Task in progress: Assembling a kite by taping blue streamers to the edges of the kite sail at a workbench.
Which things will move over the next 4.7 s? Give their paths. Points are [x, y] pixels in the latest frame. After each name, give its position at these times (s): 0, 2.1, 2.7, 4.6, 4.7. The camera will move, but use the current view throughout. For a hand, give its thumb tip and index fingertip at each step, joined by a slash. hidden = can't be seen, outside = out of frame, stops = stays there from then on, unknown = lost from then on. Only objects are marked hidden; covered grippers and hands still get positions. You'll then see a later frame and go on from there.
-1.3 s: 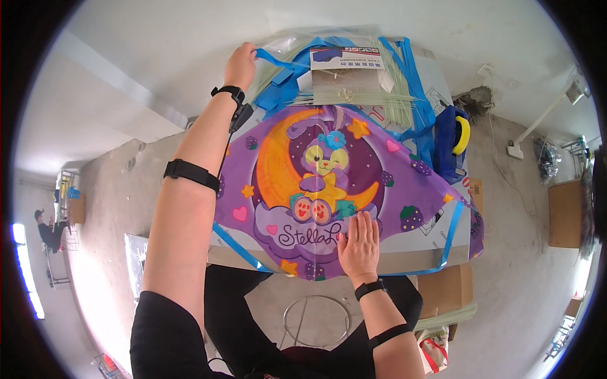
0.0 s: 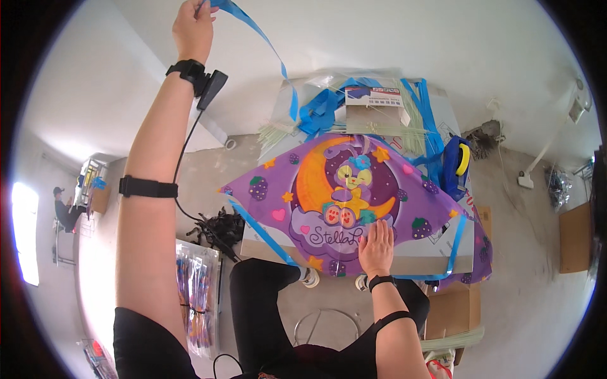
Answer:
blue streamer: [254, 27] [325, 311] [313, 343] [303, 366] [300, 367]
left hand: [242, 39]/[241, 37] outside [280, 329]/[310, 330] [283, 352]/[292, 352] [279, 353]/[290, 354]
right hand: [345, 236]/[357, 219] [331, 298]/[327, 296] [302, 355]/[296, 356] [314, 362]/[315, 360] [312, 362]/[313, 360]

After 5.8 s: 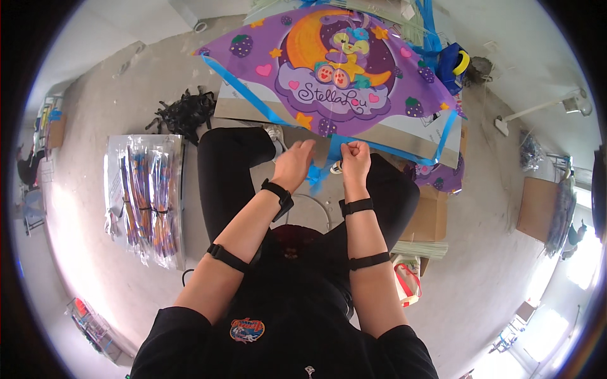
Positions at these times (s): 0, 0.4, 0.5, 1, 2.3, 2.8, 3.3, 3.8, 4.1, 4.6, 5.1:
left hand: [339, 173]/[333, 179] [329, 179]/[323, 177] [325, 183]/[318, 182] [315, 158]/[318, 145] [317, 144]/[333, 129] [317, 154]/[337, 135] stops
right hand: [347, 178]/[348, 167] [353, 172]/[353, 170] [357, 166]/[358, 164] [345, 149]/[350, 150] [344, 142]/[348, 143] [342, 139]/[345, 138] [342, 141]/[342, 133] stops

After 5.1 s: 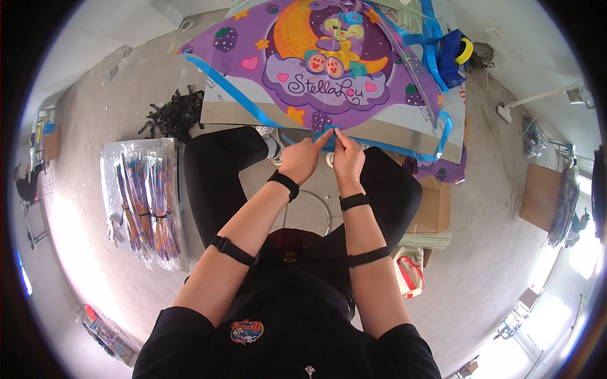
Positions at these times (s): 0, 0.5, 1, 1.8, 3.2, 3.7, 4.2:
blue streamer: [328, 139] [334, 137] [333, 122] [339, 125] [327, 140] stops
piece of clear tape: hidden hidden hidden [462, 79] [338, 123] [331, 128] [331, 127]
left hand: [312, 150]/[329, 128] [319, 147]/[337, 125] [381, 89]/[399, 71] [339, 113]/[357, 93] [276, 199]/[291, 173] [300, 170]/[318, 142] [306, 160]/[324, 134]
right hand: [338, 138]/[336, 128] [344, 135]/[344, 126] [405, 82]/[405, 74] [459, 78]/[459, 77] [437, 105]/[438, 105] [342, 133]/[341, 130] [334, 129]/[338, 121]

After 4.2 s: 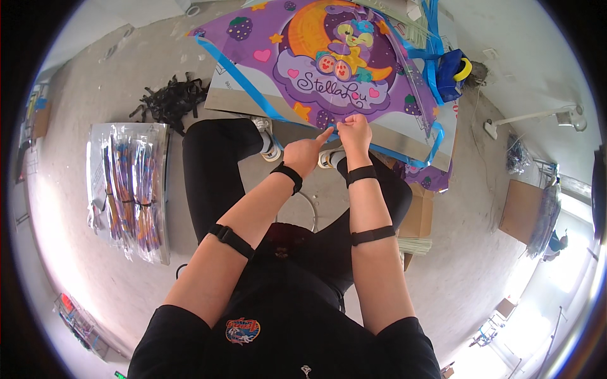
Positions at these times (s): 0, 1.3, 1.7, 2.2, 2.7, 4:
blue streamer: [332, 135] [336, 136] [331, 134] [323, 139] [311, 149] [346, 170]
left hand: [308, 154]/[329, 129] [312, 151]/[332, 127] [312, 149]/[333, 127] [307, 147]/[326, 127] [301, 150]/[311, 126] [323, 156]/[321, 139]
right hand: [338, 126]/[342, 119] [339, 122]/[348, 122] [339, 119]/[349, 122] [332, 118]/[344, 129] [323, 128]/[338, 129] [335, 176]/[331, 173]

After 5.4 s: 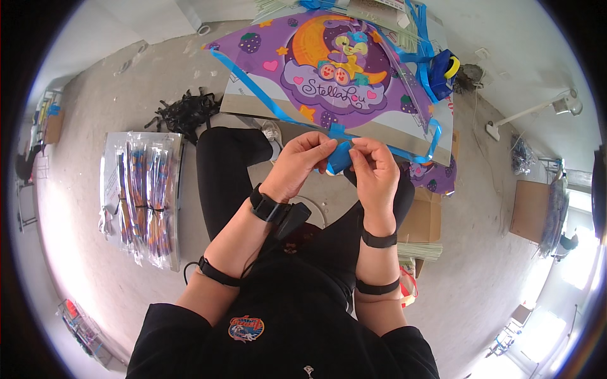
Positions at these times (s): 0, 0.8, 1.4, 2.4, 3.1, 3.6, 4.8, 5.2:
blue streamer: [340, 156] [341, 155] [330, 150] [322, 118] [322, 124] [322, 125] [324, 120] [327, 114]
left hand: [336, 144]/[334, 144] [333, 141]/[334, 147] [336, 140]/[334, 142] [319, 140]/[318, 135] [308, 136]/[318, 124] [310, 137]/[320, 124] [317, 132]/[328, 117] [372, 98]/[385, 86]
right hand: [353, 151]/[355, 147] [351, 149]/[351, 142] [349, 148]/[353, 140] [323, 155]/[326, 152] [321, 135]/[316, 145] [320, 132]/[315, 143] [327, 129]/[322, 141] [381, 98]/[376, 108]

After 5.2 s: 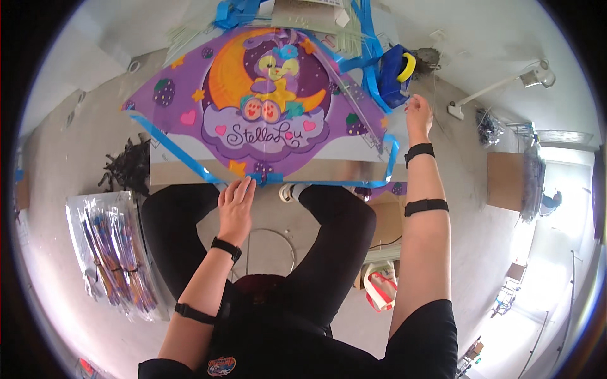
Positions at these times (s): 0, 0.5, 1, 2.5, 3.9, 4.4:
blue streamer: [256, 179] [256, 179] [249, 188] [245, 196] [238, 198] [245, 221]
piece of clear tape: hidden [406, 91] [397, 100] [250, 185] [245, 185] hidden
left hand: [307, 145]/[320, 125] [306, 133]/[320, 114] [234, 214]/[240, 192] [230, 231]/[234, 211] [234, 176]/[244, 150] [233, 127]/[250, 98]
right hand: [320, 137]/[315, 149] [387, 121]/[388, 120] [389, 98]/[390, 96] [302, 165]/[301, 161] [250, 136]/[265, 127] [252, 77]/[276, 78]

